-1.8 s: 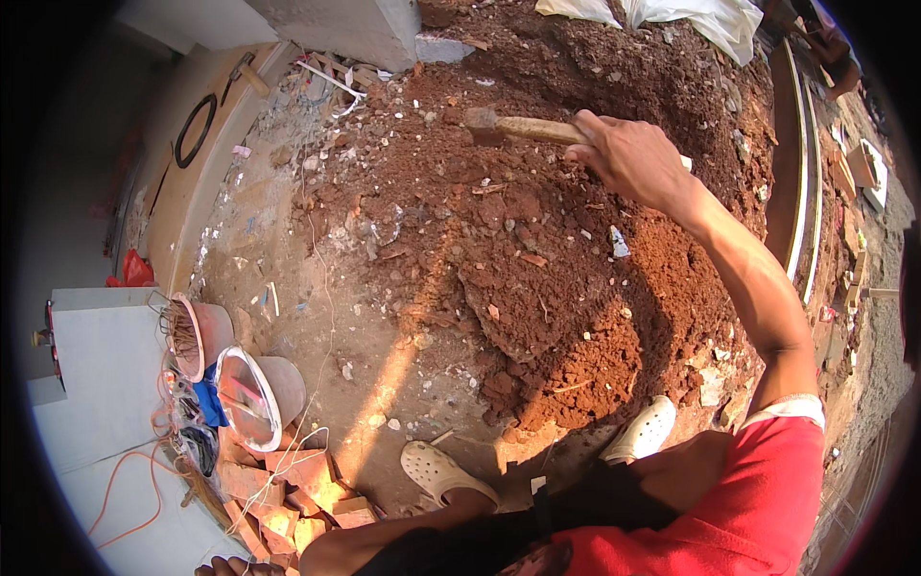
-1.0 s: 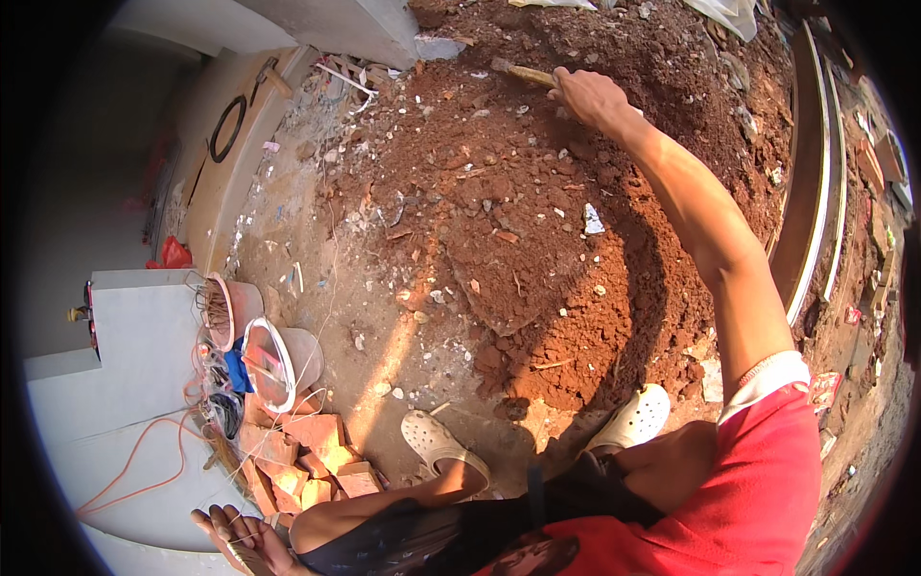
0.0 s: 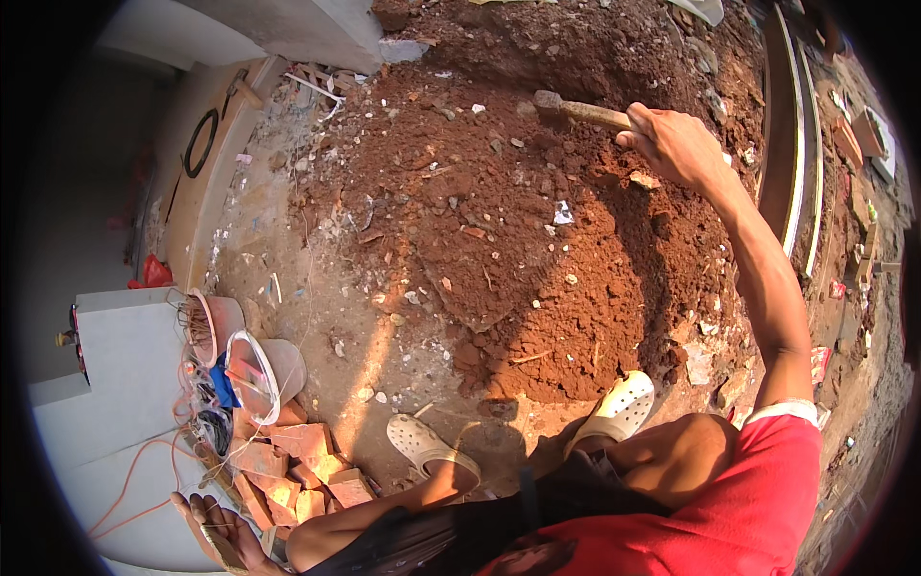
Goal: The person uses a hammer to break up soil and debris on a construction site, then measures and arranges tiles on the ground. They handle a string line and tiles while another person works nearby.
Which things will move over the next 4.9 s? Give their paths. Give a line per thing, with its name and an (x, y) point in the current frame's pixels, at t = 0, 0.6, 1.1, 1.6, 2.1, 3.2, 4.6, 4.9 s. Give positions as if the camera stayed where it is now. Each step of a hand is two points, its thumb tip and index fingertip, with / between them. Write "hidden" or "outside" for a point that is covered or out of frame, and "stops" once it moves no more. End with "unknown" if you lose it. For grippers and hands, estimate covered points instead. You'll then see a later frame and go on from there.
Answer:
wooden-handled hammer: (587, 112) (622, 141) (607, 203) (620, 178) (697, 148) (637, 148) (700, 146) (651, 215)
string line wound on a flat spool: (224, 549) (216, 534) (211, 528) (205, 524) (203, 514) (210, 520) (205, 514) (200, 511)
left hand: (198, 507)/(175, 488) (192, 492)/(171, 469) (187, 486)/(164, 466) (181, 476)/(162, 456) (181, 468)/(163, 445) stops
right hand: (622, 134)/(648, 128) (655, 168)/(684, 165) (646, 224)/(672, 214) (643, 207)/(670, 203) (709, 179)/(728, 185) (670, 168)/(698, 163) (718, 177)/(738, 180) (672, 243)/(699, 240)

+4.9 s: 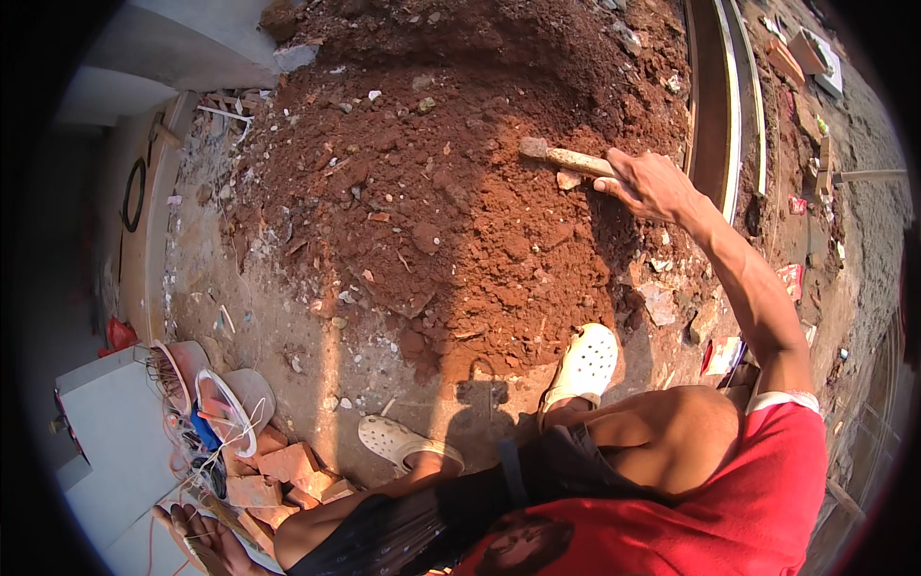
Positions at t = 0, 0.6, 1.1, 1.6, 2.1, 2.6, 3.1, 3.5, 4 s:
wooden-handled hammer: (571, 160) (590, 147) (575, 119) (631, 121) (570, 85) (475, 116) (341, 315) (385, 357) (385, 357)
string line wound on a flat spool: (206, 556) (201, 547) (201, 547) (202, 545) (201, 541) (222, 568) (215, 561) hidden hidden
left hand: (176, 518)/(156, 499) (172, 513)/(151, 489) (175, 513)/(152, 490) (174, 509)/(155, 489) (171, 498)/(154, 485) (177, 525)/(158, 504) (164, 519)/(158, 515) unknown
right hand: (600, 184)/(631, 175) (615, 173)/(638, 163) (597, 144)/(625, 138) (646, 148)/(668, 152) (590, 109)/(618, 108) (507, 155)/(538, 153) (390, 324)/(366, 294) (337, 435)/(327, 393) unknown

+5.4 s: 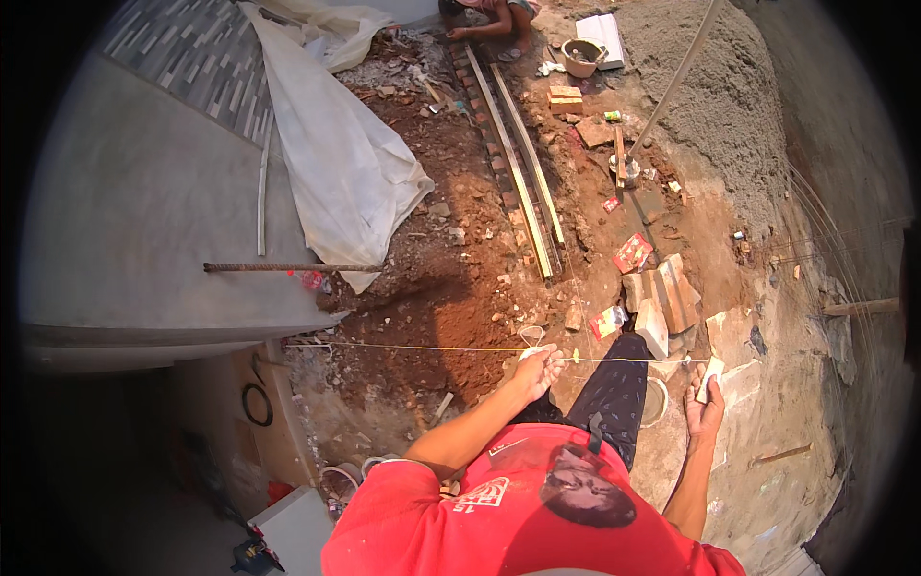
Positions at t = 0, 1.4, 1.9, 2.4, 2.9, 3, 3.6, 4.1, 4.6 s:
string line wound on a flat spool: (709, 380) (728, 269) (750, 209) (728, 180) (711, 187) (712, 189) (712, 229) (693, 240) (687, 247)
left hand: (546, 350)/(554, 347) (546, 318)/(528, 315) (631, 265)/(621, 270) (651, 200)/(655, 200) (693, 191)/(695, 188) (697, 194)/(697, 194) (693, 236)/(693, 232) (679, 245)/(674, 246) (677, 250)/(672, 253)
right hand: (714, 377)/(710, 366) (730, 265)/(724, 262) (750, 205)/(747, 205) (727, 176)/(722, 178) (716, 187)/(708, 188) (717, 191)/(709, 193) (719, 228)/(707, 229) (666, 231)/(657, 230) (657, 253)/(655, 264)

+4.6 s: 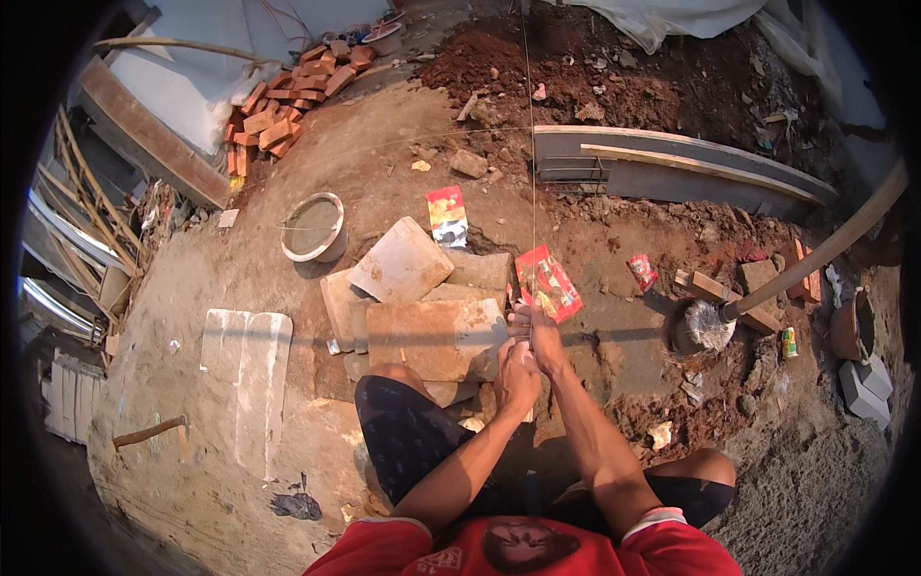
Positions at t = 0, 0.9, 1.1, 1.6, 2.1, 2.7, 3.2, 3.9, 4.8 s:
string line wound on a flat spool: (527, 395) (517, 402) (520, 402) (535, 404) (536, 407) (527, 407) (522, 413) (531, 412) (519, 412)
left hand: (528, 356)/(526, 346) (525, 357)/(525, 349) (527, 357)/(528, 349) (538, 357)/(541, 349) (542, 356)/(543, 352) (537, 359)/(538, 350) (531, 358)/(536, 356) (539, 357)/(544, 353) (529, 357)/(534, 356)
right hand: (536, 300)/(517, 311) (534, 310)/(514, 319) (529, 315)/(512, 325) (536, 320)/(517, 327) (535, 330)/(515, 331) (534, 328)/(513, 326) (552, 305)/(527, 306) (552, 309)/(532, 309) (546, 308)/(522, 314)

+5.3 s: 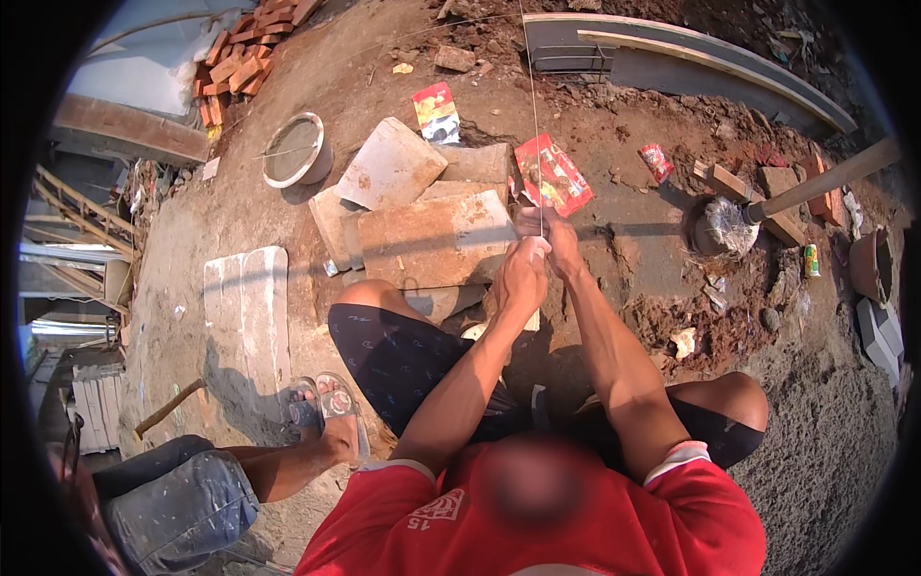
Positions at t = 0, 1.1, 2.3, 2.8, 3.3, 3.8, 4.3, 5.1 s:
string line wound on a flat spool: (531, 314) (543, 264) (569, 280) (566, 277) (579, 275) (615, 266) (602, 283) (559, 283)
long dirt-stained rectangular tile slab: (436, 240) (436, 240) (436, 240) (444, 242) (445, 249) (504, 247) (556, 258) (558, 275)
left hand: (538, 250)/(544, 248) (544, 257)/(539, 238) (406, 159)/(387, 133) (422, 238)/(414, 206) (416, 275)/(415, 227) (496, 260)/(501, 223) (505, 262)/(469, 236) (504, 271)/(476, 284)
right hand: (549, 200)/(524, 212) (552, 232)/(528, 233) (567, 252)/(550, 269) (562, 244)/(541, 259) (576, 237)/(554, 253) (620, 218)/(593, 235) (603, 243)/(578, 262) (548, 251)/(533, 272)

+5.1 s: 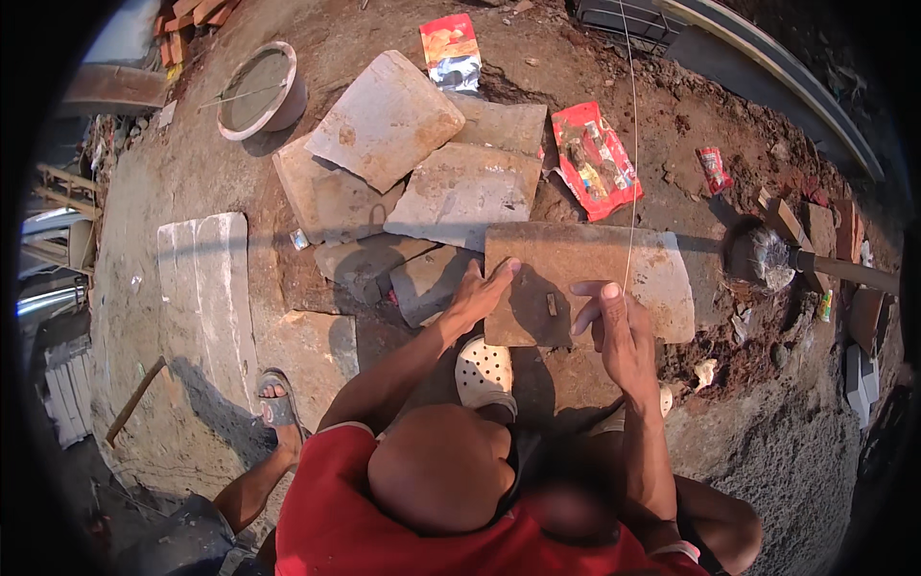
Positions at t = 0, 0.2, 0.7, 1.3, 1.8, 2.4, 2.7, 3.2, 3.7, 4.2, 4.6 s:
string line wound on a flat spool: (612, 324) (610, 313) (593, 311) (614, 310) (601, 309) (644, 325) (619, 325) (578, 373) (577, 366) (576, 376) (583, 376)
long dirt-stained rectangular tile slab: (587, 284) (575, 286) (593, 275) (677, 292) stops
squarish pale gray tile slab: (384, 120) (384, 120) (384, 120) (381, 115) (376, 121) (514, 218) (596, 265) stops
left hand: (515, 265)/(471, 267) (510, 274)/(463, 279) (532, 263)/(488, 261) (399, 125)/(351, 94) (370, 107)/(349, 92) (534, 201)/(503, 137) (613, 239)/(596, 187) (568, 228)/(554, 194) stops
right hand: (608, 285)/(572, 296) (613, 274)/(578, 286) (593, 268)/(559, 281) (616, 270)/(586, 284) (604, 272)/(576, 287) (661, 283)/(613, 302) (632, 286)/(597, 312) (590, 340)/(561, 355) (590, 335)/(557, 344) (592, 347)/(560, 346) (597, 347)/(565, 346)

